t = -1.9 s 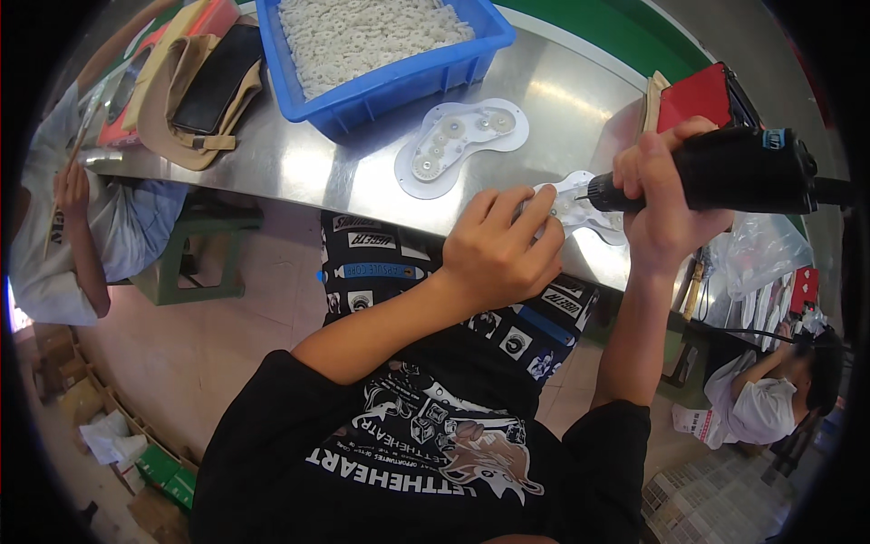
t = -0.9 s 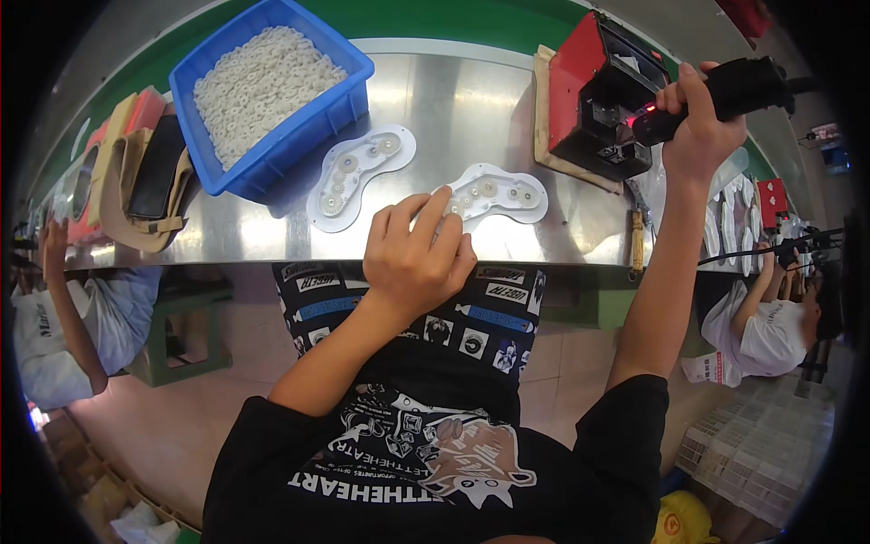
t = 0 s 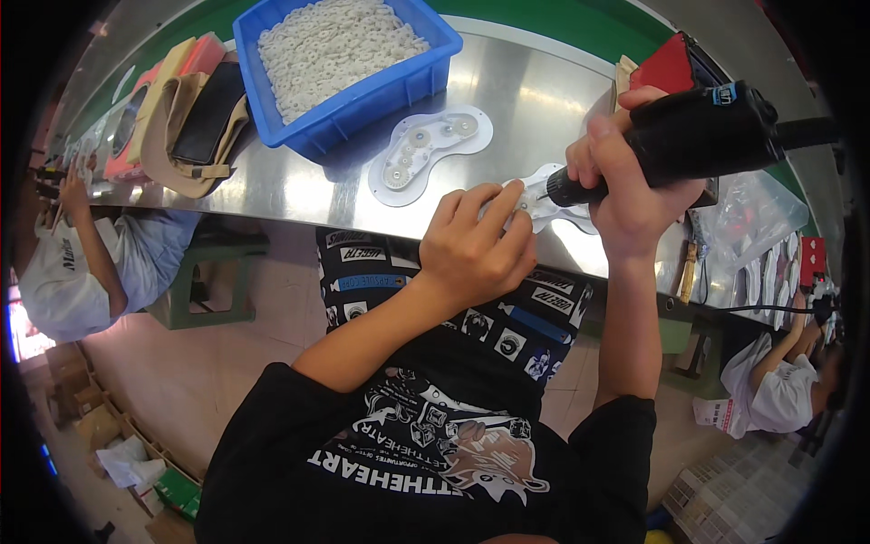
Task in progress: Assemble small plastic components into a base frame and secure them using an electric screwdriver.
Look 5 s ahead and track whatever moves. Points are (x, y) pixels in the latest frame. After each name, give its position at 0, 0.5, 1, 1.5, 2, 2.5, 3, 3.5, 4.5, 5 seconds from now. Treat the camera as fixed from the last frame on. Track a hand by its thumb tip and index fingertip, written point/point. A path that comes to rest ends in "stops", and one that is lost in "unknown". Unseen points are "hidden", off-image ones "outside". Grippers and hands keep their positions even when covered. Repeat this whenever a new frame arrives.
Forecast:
black electric screwdriver: (669, 143) (660, 146) (804, 256) (811, 177) (786, 147) (765, 185) (695, 168) (657, 142) (650, 148) (798, 158)
white plastic gear frame: (546, 194) (544, 200) (559, 156) outside stops
white plastic gear frame: (426, 147) (426, 147) (426, 147) (426, 147) (426, 147) (493, 183) (531, 208) (525, 205) (525, 203) (548, 206)
left hand: (523, 233)/(515, 217) (522, 233)/(517, 217) (549, 216)/(536, 205) (549, 184)/(546, 151) (558, 174)/(570, 133) (492, 237)/(497, 219) (514, 232)/(503, 196) (518, 233)/(501, 202) (515, 234)/(502, 200) (515, 230)/(505, 194)
right hand: (592, 123)/(618, 91) (553, 148)/(583, 123) (811, 233)/(834, 193) (786, 132)/(801, 122) (758, 115)/(769, 106) (729, 152)/(747, 128) (632, 139)/(654, 98) (579, 117)/(609, 91) (577, 134)/(609, 104) (744, 106)/(765, 82)

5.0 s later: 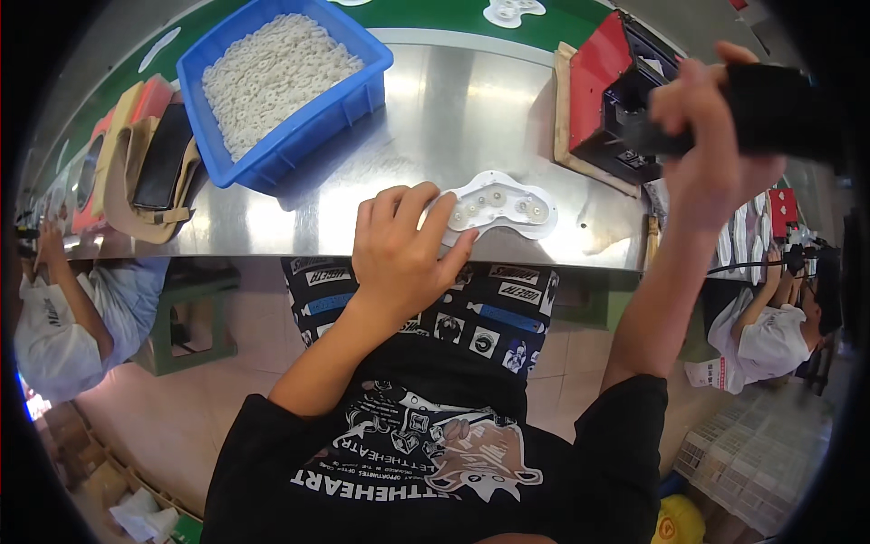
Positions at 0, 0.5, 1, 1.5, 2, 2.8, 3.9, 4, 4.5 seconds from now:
black electric screwdriver: (741, 113) (724, 107) (597, 121) (579, 125) (574, 122) (765, 112) (744, 120) (745, 130) (597, 120)
white plastic gear frame: (492, 204) (481, 200) (471, 201) (472, 204) (476, 202) (493, 181) (493, 181) (489, 173) (471, 177)
white plastic gear frame: (513, 11) (513, 11) (513, 11) (513, 11) (513, 11) (513, 11) (469, 128) (454, 123) (454, 123)
left hand: (464, 232)/(448, 199) (463, 229)/(447, 196) (465, 229)/(447, 195) (467, 229)/(449, 197) (467, 229)/(447, 199) (465, 103)/(449, 68) (450, 150)/(470, 113) (451, 186)/(454, 143) (460, 202)/(443, 166)
right hand: (674, 71)/(697, 42) (697, 82)/(715, 74) (516, 118)/(536, 76) (498, 118)/(525, 85) (509, 111)/(533, 74) (745, 72)/(760, 70) (683, 103)/(703, 79) (694, 107)/(712, 83) (541, 93)/(563, 58)

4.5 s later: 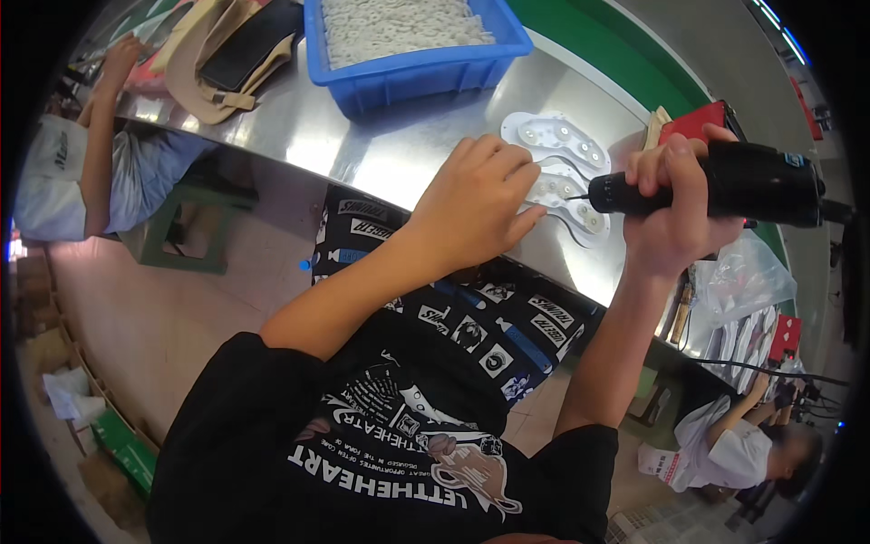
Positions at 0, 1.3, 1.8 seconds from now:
black electric screwdriver: (711, 184) (681, 149) (752, 359)
white plastic gear frame: (557, 193) (548, 200) (605, 70)
left hand: (536, 213)/(535, 171) (536, 221)/(538, 180) (577, 105)/(577, 55)
right hand: (676, 138)/(700, 118) (591, 134)/(629, 101) (743, 330)/(773, 314)

